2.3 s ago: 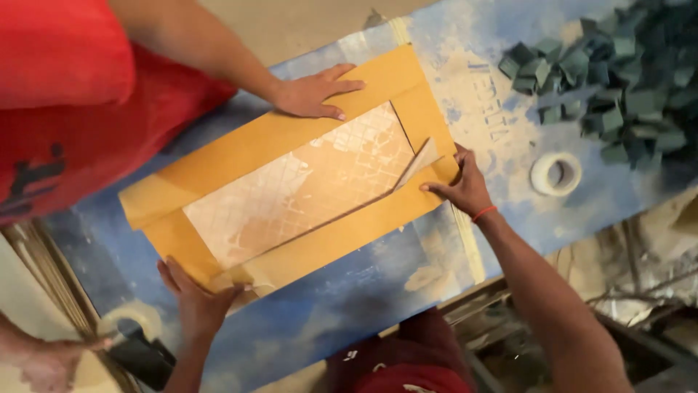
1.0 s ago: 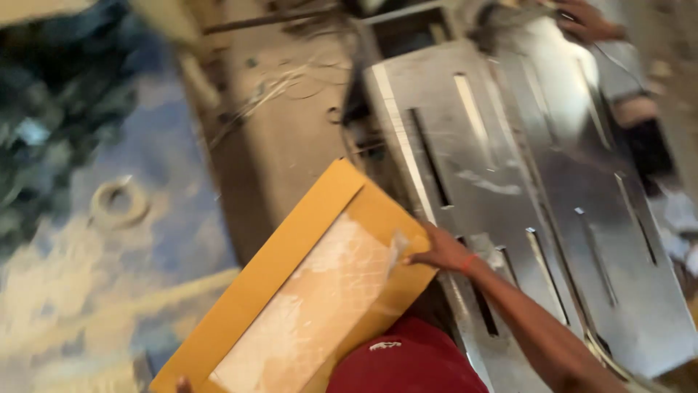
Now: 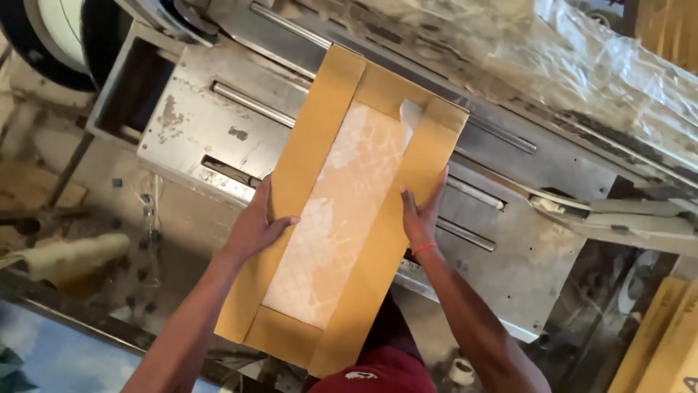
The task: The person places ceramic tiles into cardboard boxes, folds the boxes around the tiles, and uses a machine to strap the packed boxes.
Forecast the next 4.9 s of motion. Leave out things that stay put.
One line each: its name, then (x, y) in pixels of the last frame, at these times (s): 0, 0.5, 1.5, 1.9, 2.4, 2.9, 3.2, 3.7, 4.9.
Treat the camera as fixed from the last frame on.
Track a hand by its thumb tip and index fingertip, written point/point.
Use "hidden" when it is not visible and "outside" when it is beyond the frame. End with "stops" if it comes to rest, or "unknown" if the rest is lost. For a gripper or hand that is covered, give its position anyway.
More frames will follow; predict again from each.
yellow cardboard tile box: (340, 210) (344, 222) (347, 200) (386, 152) (397, 143) (390, 100) (395, 94) hidden hidden
left hand: (298, 220)/(276, 171) (299, 225)/(271, 179) (237, 290)/(237, 274) (288, 215)/(282, 202) (316, 227)/(280, 208) (320, 256)/(291, 241) (312, 358)/(294, 343) outside outside
right hand: (403, 189)/(446, 169) (406, 195)/(450, 173) (386, 262)/(426, 241) (425, 192)/(463, 172) (405, 246)/(445, 224) (404, 207)/(447, 189) (411, 205)/(456, 186) outside/(186, 372) outside

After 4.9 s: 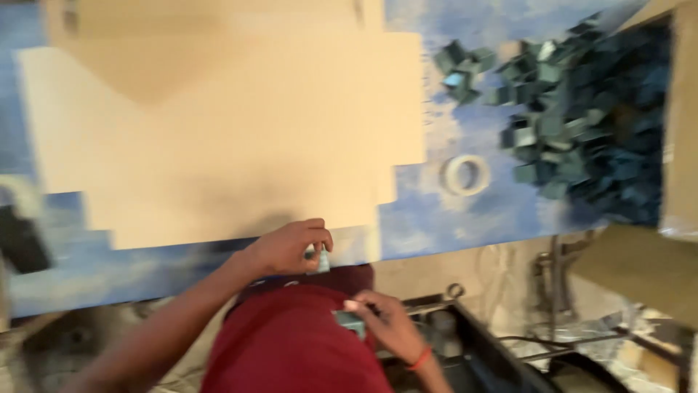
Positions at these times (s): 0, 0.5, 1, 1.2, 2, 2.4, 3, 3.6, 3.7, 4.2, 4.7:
yellow cardboard tile box: (224, 126) (224, 126) (224, 126) (224, 126) (224, 126) (224, 126) (224, 126) (118, 284) (117, 293) (112, 313) (53, 298)
dark green plastic corner protector: (321, 259) (204, 366) (179, 365) (171, 357) (74, 208) (27, 311) (32, 346) (59, 295) (59, 304) hidden hidden
dark green plastic corner protector: (349, 321) (265, 384) outside (227, 386) (372, 227) (323, 235) (306, 248) (326, 232) (329, 237) hidden hidden
left hand: (317, 259)/(328, 249) (203, 386)/(228, 358) (175, 378)/(197, 347) (162, 368)/(185, 335) (66, 213)/(76, 202) (20, 314)/(21, 303) (27, 351)/(28, 343) (53, 305)/(39, 308) (55, 313)/(48, 310) (82, 299)/(37, 294) (42, 259)/outside
right hand: (352, 306)/(350, 307) outside/(263, 377) outside/(227, 388) outside/(227, 378) (372, 229)/(373, 223) (330, 242)/(328, 232) (313, 253)/(313, 246) (324, 238)/(364, 227) (325, 242)/(356, 233) (326, 292)/(327, 274) (313, 308)/(293, 294)

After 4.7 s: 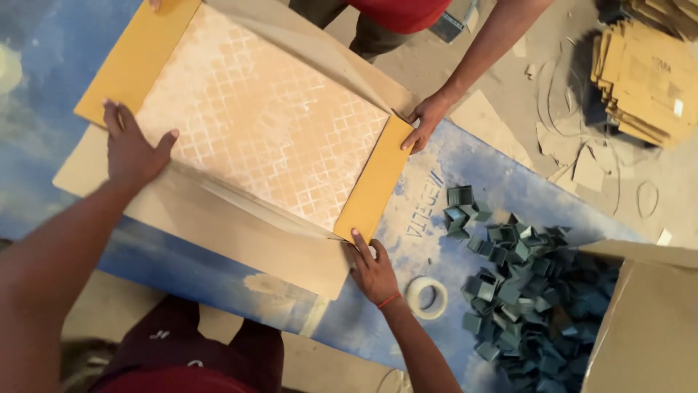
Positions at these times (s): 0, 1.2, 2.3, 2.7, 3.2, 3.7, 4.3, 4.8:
yellow cardboard tile box: (256, 126) (287, 166) outside outside outside outside outside outside
left hand: (176, 132)/(112, 103) (134, 126)/(142, 135) unknown
right hand: (356, 267)/(350, 244) (382, 229)/(400, 217) outside outside outside outside outside outside

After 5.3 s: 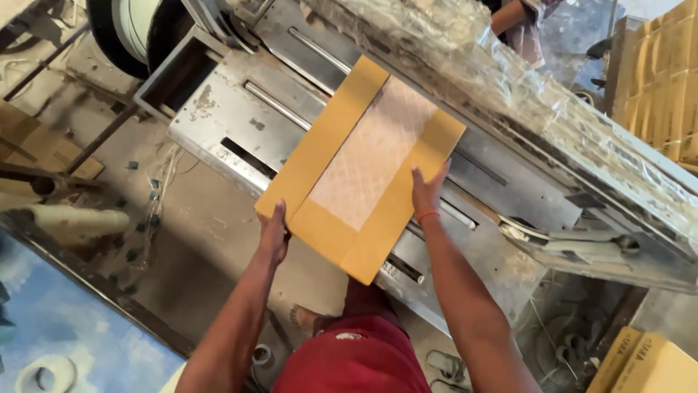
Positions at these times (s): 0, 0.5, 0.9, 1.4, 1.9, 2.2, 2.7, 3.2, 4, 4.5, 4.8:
yellow cardboard tile box: (371, 155) (385, 146) (387, 147) (340, 166) (276, 192) hidden hidden hidden hidden hidden hidden
left hand: (280, 200)/(276, 193) (294, 199)/(285, 194) (291, 203)/(278, 201) (268, 301)/(264, 294) (246, 355)/(247, 343) outside outside outside outside outside outside
right hand: (415, 169)/(449, 159) (380, 236)/(416, 223) (380, 241)/(417, 228) unknown

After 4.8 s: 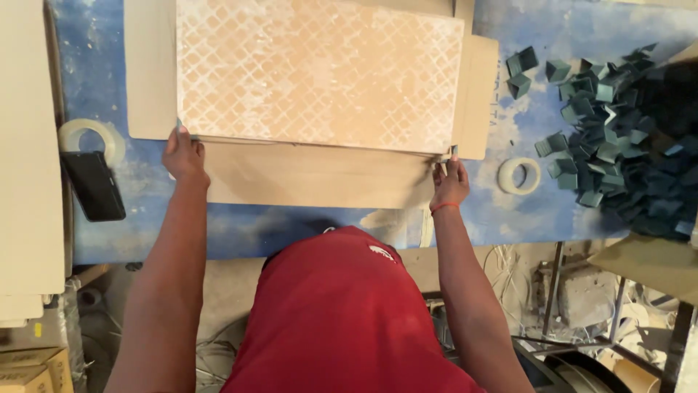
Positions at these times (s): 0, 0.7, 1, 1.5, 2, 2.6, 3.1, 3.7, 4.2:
yellow cardboard tile box: (316, 87) (316, 87) (316, 87) (316, 87) (316, 87) (316, 87) (330, 74) (353, 72) (354, 32)
dark green plastic corner protector: (183, 131) (188, 131) (184, 136) (181, 141) (175, 135) (174, 136) (203, 129) hidden hidden
dark green plastic corner protector: (448, 155) (448, 157) (445, 149) (448, 138) (445, 141) (442, 140) (462, 139) hidden hidden
left hand: (182, 129)/(179, 126) (181, 130)/(185, 125) (177, 136)/(181, 128) (175, 141)/(178, 131) (169, 138)/(174, 128) (171, 140)/(170, 137) (202, 130)/(166, 136) (229, 120)/(213, 103) (282, 37)/(227, 27)
right hand: (454, 158)/(452, 157) (456, 160)/(446, 156) (455, 150)/(440, 147) (458, 140)/(447, 136) (452, 144)/(446, 142) (447, 143)/(439, 139) (463, 136)/(489, 145) (469, 164)/(481, 145) (459, 160)/(454, 147)

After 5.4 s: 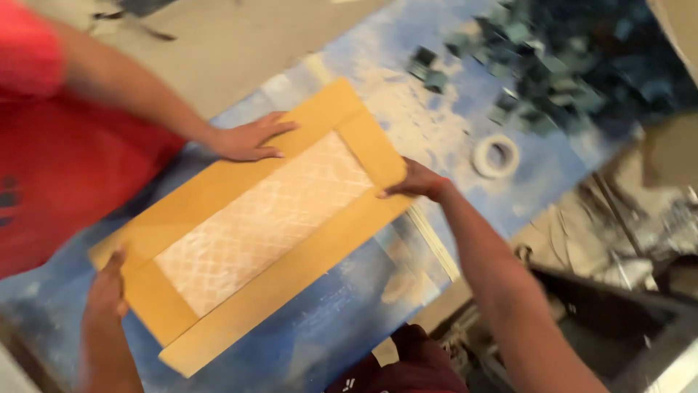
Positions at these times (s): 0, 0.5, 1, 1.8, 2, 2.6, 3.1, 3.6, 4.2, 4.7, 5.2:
yellow cardboard tile box: (256, 224) (359, 346) outside outside outside outside outside outside outside outside hidden
right hand: (379, 193)/(381, 157) (402, 371)/(417, 336) outside outside outside outside outside outside outside outside unknown

